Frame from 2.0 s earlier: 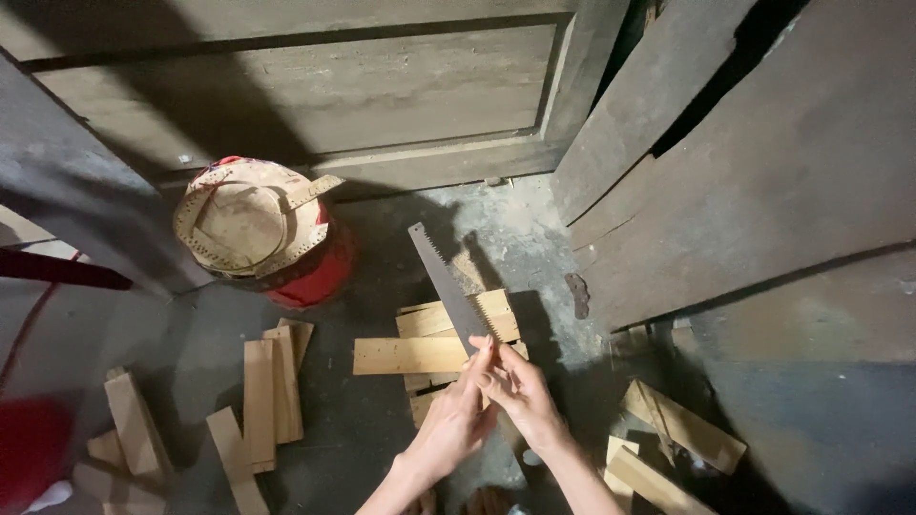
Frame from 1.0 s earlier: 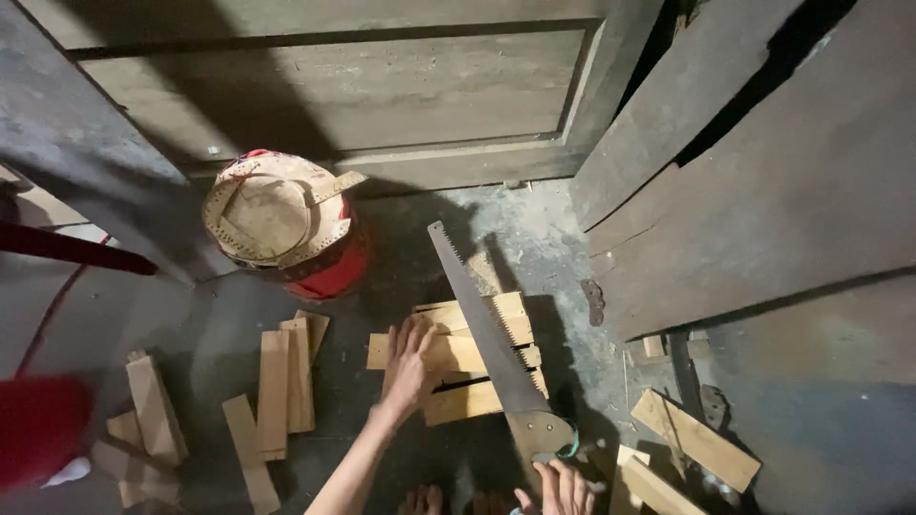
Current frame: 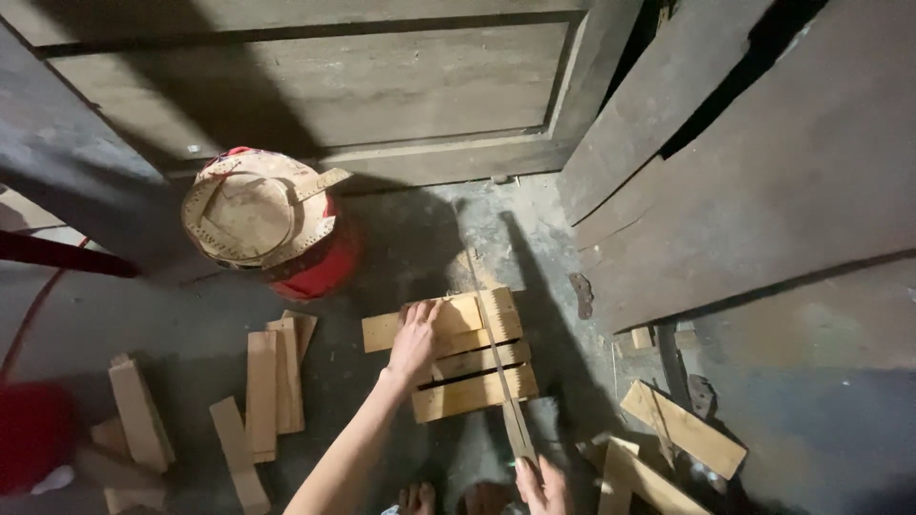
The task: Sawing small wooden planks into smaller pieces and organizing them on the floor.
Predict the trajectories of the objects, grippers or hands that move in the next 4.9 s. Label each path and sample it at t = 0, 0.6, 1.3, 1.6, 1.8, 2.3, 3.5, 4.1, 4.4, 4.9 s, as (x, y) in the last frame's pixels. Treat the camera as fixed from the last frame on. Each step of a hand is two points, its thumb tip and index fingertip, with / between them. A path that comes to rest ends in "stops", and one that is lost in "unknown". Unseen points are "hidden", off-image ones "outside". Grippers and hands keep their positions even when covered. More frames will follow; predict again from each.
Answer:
hand saw with wooden handle: (495, 358) (492, 354) (487, 337) (483, 317) (491, 348) (489, 345) (488, 340) (482, 315) stops
right hand: (520, 463)/(522, 484) (521, 463)/(523, 484) (509, 431)/(510, 458) (506, 407)/(508, 440) (515, 442)/(519, 477) (518, 445)/(523, 482) (514, 429)/(517, 467) (505, 399)/(511, 437) stops

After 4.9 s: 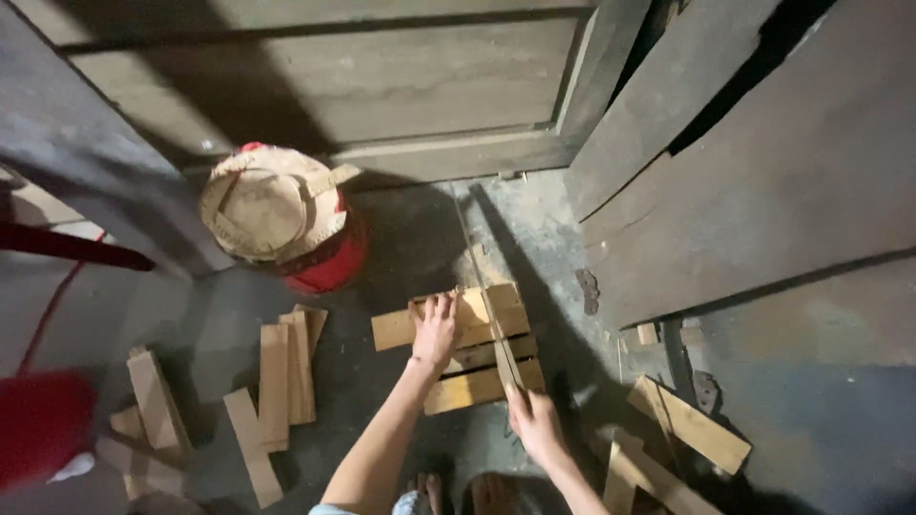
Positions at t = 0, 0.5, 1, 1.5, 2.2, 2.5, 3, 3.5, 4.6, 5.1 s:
hand saw with wooden handle: (488, 306) (498, 338) (511, 278) (533, 282) (498, 291) (486, 297) (489, 298) (487, 307) stops
wide pale wooden plank: (431, 320) (428, 319) (429, 317) (427, 314) (412, 298) (414, 301) stops
small slatted wooden stool: (477, 349) (477, 349) (477, 349) (476, 345) (462, 328) stops
left hand: (458, 325)/(453, 288) (452, 319)/(450, 285) (450, 321)/(449, 285) (485, 401)/(513, 361) (453, 316)/(457, 282) (454, 302)/(444, 268) (459, 303)/(447, 267) (455, 303)/(447, 268) (453, 305)/(449, 272) (445, 309)/(448, 274)
right hand: (514, 389)/(520, 424) (530, 428)/(537, 467) (531, 360)/(536, 392) (551, 369)/(553, 402) (519, 376)/(524, 407) (512, 384)/(520, 413) (511, 391)/(516, 418) (510, 400)/(517, 432) stops

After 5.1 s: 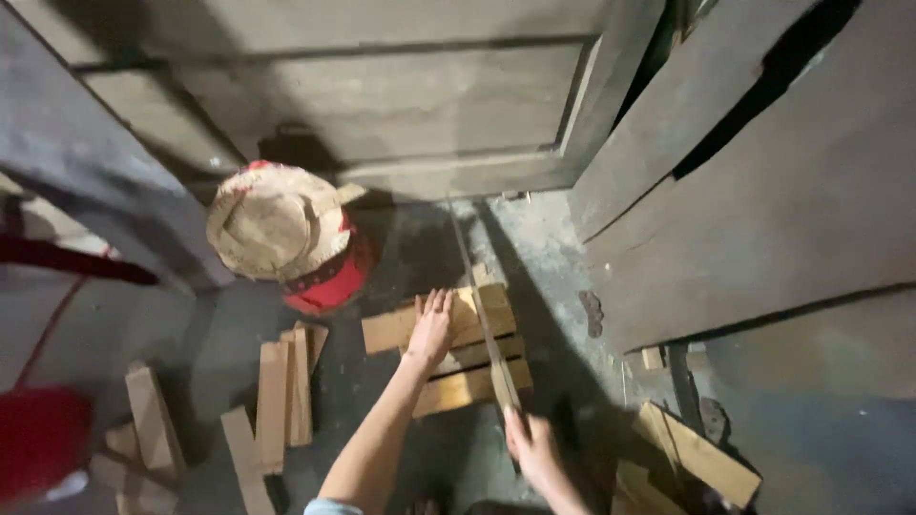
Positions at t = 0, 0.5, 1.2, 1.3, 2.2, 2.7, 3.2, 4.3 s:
hand saw with wooden handle: (487, 329) (492, 365) (508, 355) (509, 354) (474, 320) stops
wide pale wooden plank: (419, 322) (422, 324) (464, 324) (479, 328) (526, 371) (520, 389) (501, 360) (522, 376)
left hand: (447, 326)/(450, 291) (450, 322)/(452, 291) (470, 348)/(445, 317) (486, 359)/(461, 321) (496, 334)/(483, 308) (479, 322)/(464, 303) (478, 357)/(483, 325) (477, 363)/(478, 370)
right hand: (512, 416)/(517, 454) (523, 468)/(523, 470) (538, 455)/(553, 453) (546, 453)/(555, 447) (523, 382)/(516, 384) (509, 383)/(501, 410) (517, 389)/(515, 365) (511, 390)/(515, 390)

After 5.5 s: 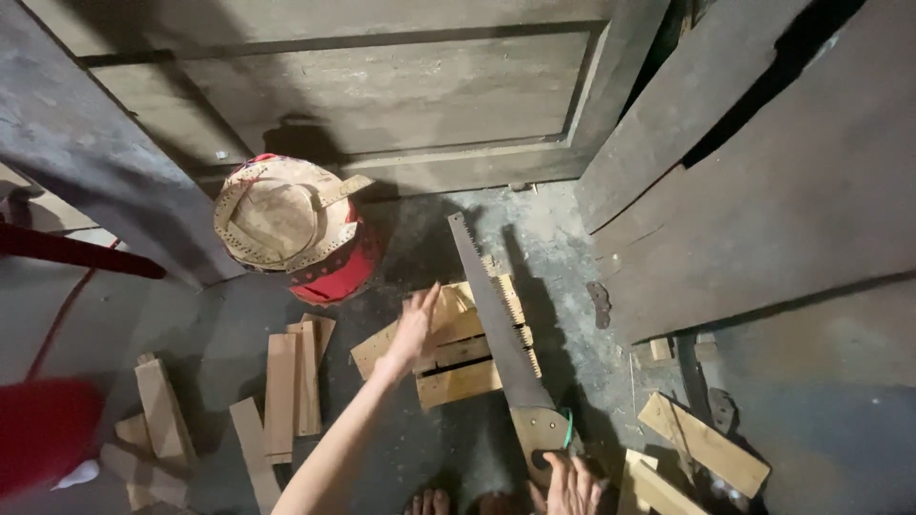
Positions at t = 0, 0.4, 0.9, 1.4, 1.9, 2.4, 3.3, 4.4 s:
hand saw with wooden handle: (508, 351) (510, 350) (511, 353) (488, 338) (480, 324) (476, 321) (477, 321) (481, 340)
left hand: (450, 323)/(436, 284) (427, 331)/(438, 294) (452, 319)/(448, 283) (436, 320)/(447, 285) (439, 318)/(447, 285) stops
right hand: (526, 482)/(547, 455) (533, 479)/(547, 464) (531, 449)/(534, 447) (515, 434)/(522, 456) (503, 403)/(509, 426) (505, 397)/(513, 423) (504, 393)/(511, 425) (511, 434)/(516, 451)

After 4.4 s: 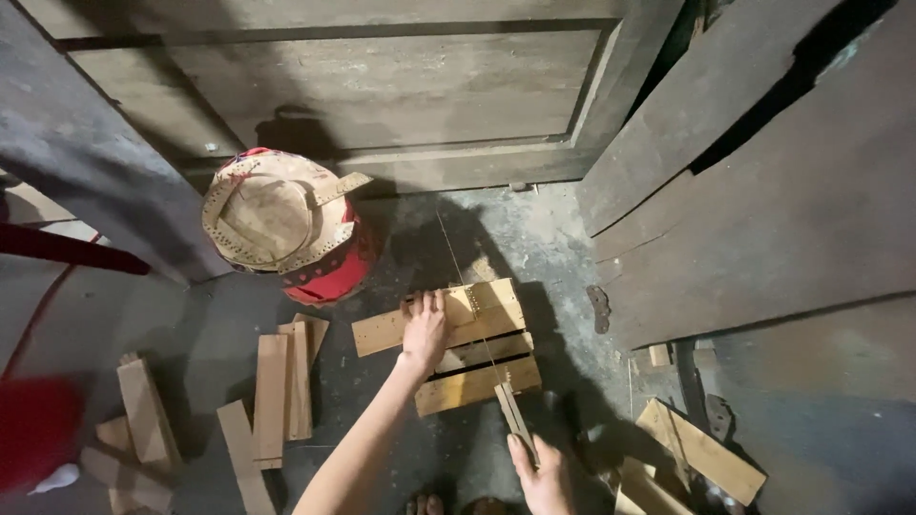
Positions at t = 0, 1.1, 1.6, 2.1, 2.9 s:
left hand: (446, 323)/(437, 288) (455, 313)/(447, 282) (434, 296)/(432, 281) (484, 345)/(481, 335) (477, 328)/(487, 317)

